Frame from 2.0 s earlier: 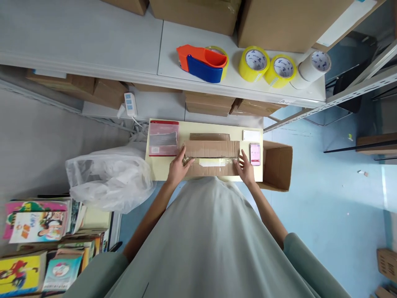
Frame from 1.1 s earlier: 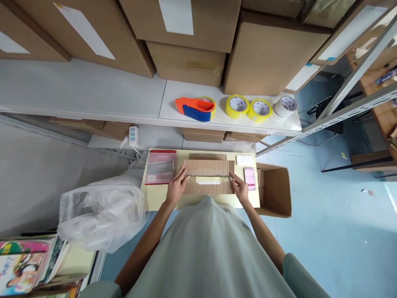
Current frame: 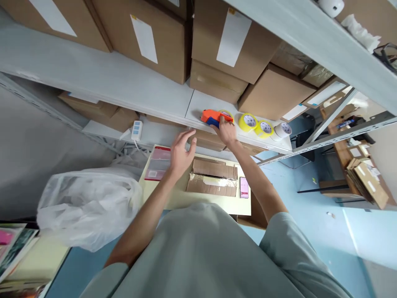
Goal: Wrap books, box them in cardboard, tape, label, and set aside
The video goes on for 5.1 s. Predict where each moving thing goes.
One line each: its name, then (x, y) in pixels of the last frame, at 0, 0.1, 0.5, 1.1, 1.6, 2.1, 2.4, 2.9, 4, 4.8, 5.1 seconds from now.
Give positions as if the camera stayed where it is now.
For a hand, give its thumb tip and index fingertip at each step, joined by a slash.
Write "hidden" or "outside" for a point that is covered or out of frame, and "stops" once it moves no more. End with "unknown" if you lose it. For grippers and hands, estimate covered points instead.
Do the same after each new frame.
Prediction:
brown cardboard box with white labels: (213, 177) (213, 177) (213, 177) (213, 177) (213, 177) (213, 177) (213, 177) (200, 175) (212, 177) (217, 179) (219, 180)
orange and blue tape dispenser: (215, 126) (215, 126) (217, 163) (211, 176) (216, 181) (205, 170) (204, 170) (203, 175) (226, 181) (235, 181) (267, 187)
left hand: (195, 138)/(197, 132) (189, 143)/(191, 136) (180, 160)/(185, 149) (182, 165)/(184, 169) (178, 172)/(182, 177) (190, 170)/(189, 177) (193, 173)/(192, 175) (198, 184)/(202, 169) (196, 181)/(195, 171) (195, 171)/(195, 175) (196, 171)/(196, 175)

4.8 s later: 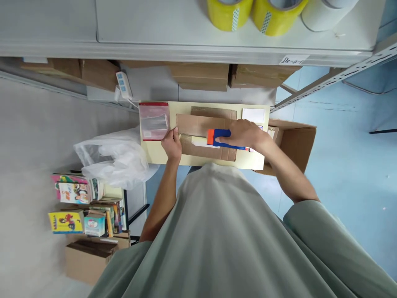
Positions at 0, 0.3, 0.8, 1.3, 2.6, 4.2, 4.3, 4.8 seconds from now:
brown cardboard box with white labels: (205, 135) (208, 136) (207, 134) (205, 135) (158, 155) (187, 143) (182, 141) (190, 138)
orange and blue tape dispenser: (223, 138) (276, 146) (256, 146) (249, 145) outside stops
left hand: (174, 128)/(179, 132) (176, 127)/(179, 132) (176, 128)/(179, 132) (175, 129)/(178, 135) (87, 69)/(94, 49) (160, 134)/(163, 134) (160, 139)/(160, 135) (170, 153)/(173, 151)
right hand: (217, 141)/(231, 139) (269, 146)/(288, 151) (250, 148)/(262, 143) (240, 147)/(247, 148) (142, 13)/outside unknown

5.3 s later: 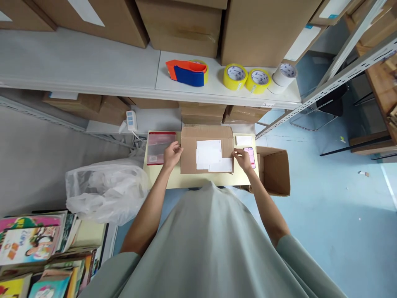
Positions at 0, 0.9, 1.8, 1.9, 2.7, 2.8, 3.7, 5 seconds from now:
brown cardboard box with white labels: (207, 151) (212, 148) (211, 148) (211, 147) (209, 147) (206, 146) (203, 145) (212, 144)
red book in translucent wrap: (159, 147) (159, 147) (159, 147) (159, 147) (159, 147) (159, 147) (158, 147) (255, 132)
left hand: (182, 148)/(180, 142) (196, 146)/(193, 137) (200, 167)/(178, 148) (198, 164)/(174, 149) (168, 151)/(164, 146) (159, 149)/(156, 147) (154, 149)/(149, 150) (228, 152)/(235, 146)
right hand: (231, 151)/(231, 150) (235, 145)/(237, 142) (229, 123)/(230, 125) (228, 123)/(228, 125) (232, 134)/(234, 131) (229, 138)/(232, 136) (221, 151)/(226, 151) (240, 144)/(237, 142)

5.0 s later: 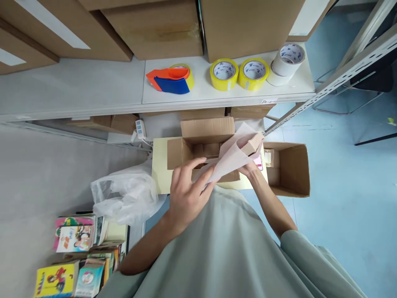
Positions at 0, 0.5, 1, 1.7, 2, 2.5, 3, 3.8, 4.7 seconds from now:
brown cardboard box with white labels: (207, 149) (207, 149) (207, 149) (207, 149) (207, 149) (207, 149) (207, 149) (210, 149) (201, 159)
red book in translucent wrap: (236, 154) (223, 176) (182, 174) (194, 159) (200, 159) (202, 160) (192, 153) (192, 153) hidden
left hand: (211, 174)/(216, 169) (210, 193)/(213, 190) (194, 188)/(202, 178) (209, 154)/(207, 151) (205, 155)/(209, 149) (204, 156)/(209, 149) unknown

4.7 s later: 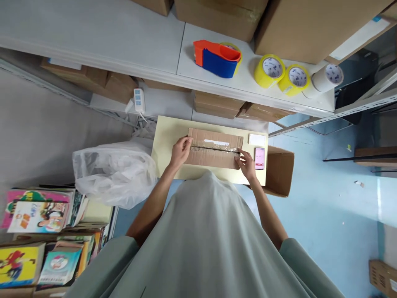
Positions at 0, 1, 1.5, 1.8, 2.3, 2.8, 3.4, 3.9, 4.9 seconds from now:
orange and blue tape dispenser: (218, 59) (218, 59) (215, 59) (222, 60) (195, 129) (188, 145) (191, 154) (175, 144) (206, 151)
left hand: (191, 141)/(193, 140) (179, 148)/(185, 145) (153, 66)/(169, 59) (136, 81)/(156, 74) (130, 132)/(132, 115) (147, 143)/(151, 142) (160, 146)/(167, 150) (177, 144)/(181, 150) (187, 155)/(189, 143)
right hand: (236, 156)/(237, 148) (229, 158)/(233, 150) (209, 67)/(223, 51) (212, 57)/(227, 51) (184, 140)/(196, 130) (180, 157)/(189, 146) (176, 154)/(200, 159) (158, 141)/(187, 150) (195, 148)/(217, 156)

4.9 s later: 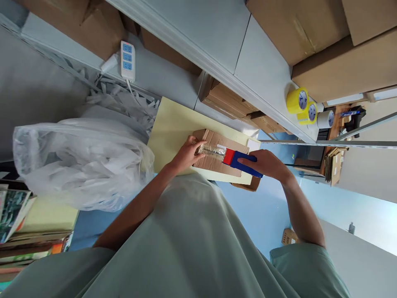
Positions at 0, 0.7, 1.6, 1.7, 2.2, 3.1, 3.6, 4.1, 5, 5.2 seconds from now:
brown cardboard box with white labels: (218, 152) (213, 151) (206, 150) (206, 149) (206, 149) (213, 142) (209, 147) (206, 142) stops
orange and blue tape dispenser: (241, 161) (233, 158) (259, 167) (257, 167) (248, 163) (255, 151) (244, 173) (235, 172) (234, 168) (234, 168)
left hand: (202, 155)/(207, 143) (203, 144)/(198, 143) (198, 142)/(195, 140) (198, 142)/(195, 140) (200, 142)/(195, 141) (203, 139)/(202, 145) (188, 168)/(190, 170) (184, 166)/(185, 163) (237, 164)/(239, 152) (237, 165)/(240, 153)
right hand: (236, 158)/(252, 168) (233, 157)/(237, 158) (259, 166)/(265, 171) (258, 166)/(262, 170) (246, 165)/(245, 167) (260, 153)/(252, 154) (248, 174)/(238, 175) (236, 178)/(236, 175) (234, 176)/(234, 168) (234, 176)/(234, 168)

